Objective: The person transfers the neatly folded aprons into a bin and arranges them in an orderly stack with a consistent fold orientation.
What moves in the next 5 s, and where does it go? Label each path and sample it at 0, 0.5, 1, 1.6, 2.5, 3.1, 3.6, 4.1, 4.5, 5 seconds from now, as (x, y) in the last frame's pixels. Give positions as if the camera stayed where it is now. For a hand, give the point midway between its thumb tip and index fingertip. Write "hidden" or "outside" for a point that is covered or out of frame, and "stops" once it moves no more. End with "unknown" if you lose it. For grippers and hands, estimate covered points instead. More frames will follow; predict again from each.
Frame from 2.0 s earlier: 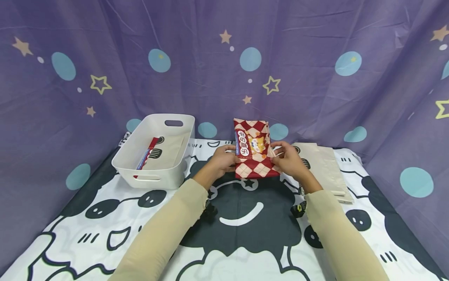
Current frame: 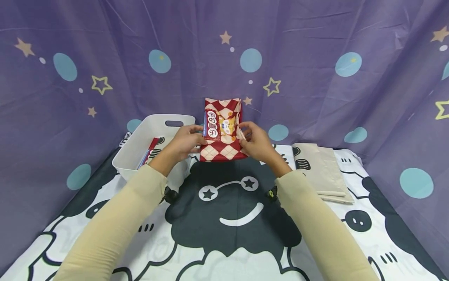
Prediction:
red argyle folded apron: (222, 130) (210, 127) (196, 128) (181, 129) (165, 131) (161, 134) (157, 132) (163, 152) stops
left hand: (201, 135) (189, 133) (176, 132) (162, 133) (144, 136) (139, 140) (136, 138) (132, 140) (137, 140) (155, 140)
right hand: (233, 134) (222, 131) (209, 132) (195, 132) (180, 137) (174, 140) (171, 138) (178, 138) (185, 136) (199, 133)

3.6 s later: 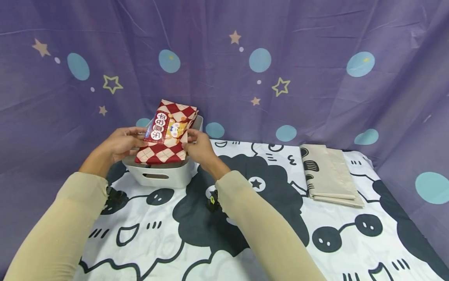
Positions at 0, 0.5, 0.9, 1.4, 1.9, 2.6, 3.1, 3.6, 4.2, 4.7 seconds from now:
red argyle folded apron: (168, 131) (174, 150) stops
left hand: (145, 137) (141, 139) (146, 139) (163, 139) (175, 140) (193, 137) (210, 139) (226, 145) (243, 154) (257, 157)
right hand: (179, 137) (186, 138) (193, 135) (207, 133) (222, 133) (252, 139) (276, 142) (297, 145) (324, 149) (339, 153)

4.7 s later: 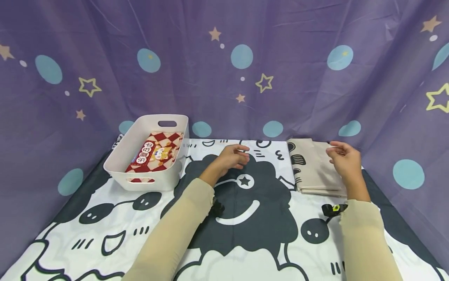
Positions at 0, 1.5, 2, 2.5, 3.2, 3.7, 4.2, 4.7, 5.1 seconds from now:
beige folded apron with black utensil print: (316, 166) (316, 166) (316, 166) (313, 166) (312, 164) (311, 162) (312, 159) (306, 155) (295, 151)
left hand: (244, 155) (283, 168) (291, 170) (293, 172) (291, 168) (289, 168) (290, 166) (284, 160) (274, 156)
right hand: (323, 147) (329, 171) (326, 173) (325, 172) (323, 171) (322, 168) (323, 164) (317, 159) (306, 154)

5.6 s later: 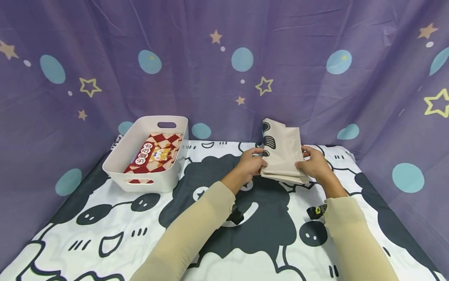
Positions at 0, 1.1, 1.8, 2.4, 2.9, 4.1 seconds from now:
beige folded apron with black utensil print: (283, 152) (258, 154) (246, 154) (232, 154) (222, 146) (185, 130)
left hand: (262, 158) (239, 162) (225, 163) (211, 163) (199, 156) (159, 142)
right hand: (293, 156) (270, 155) (257, 155) (244, 154) (234, 146) (198, 130)

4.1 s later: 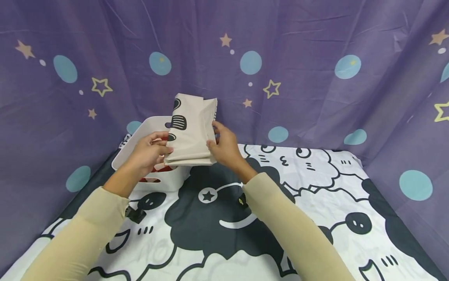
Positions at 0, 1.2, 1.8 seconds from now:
beige folded apron with black utensil print: (192, 130) (168, 130) (162, 129)
left hand: (167, 142) (143, 140) (135, 140)
right hand: (205, 131) (180, 135) (173, 136)

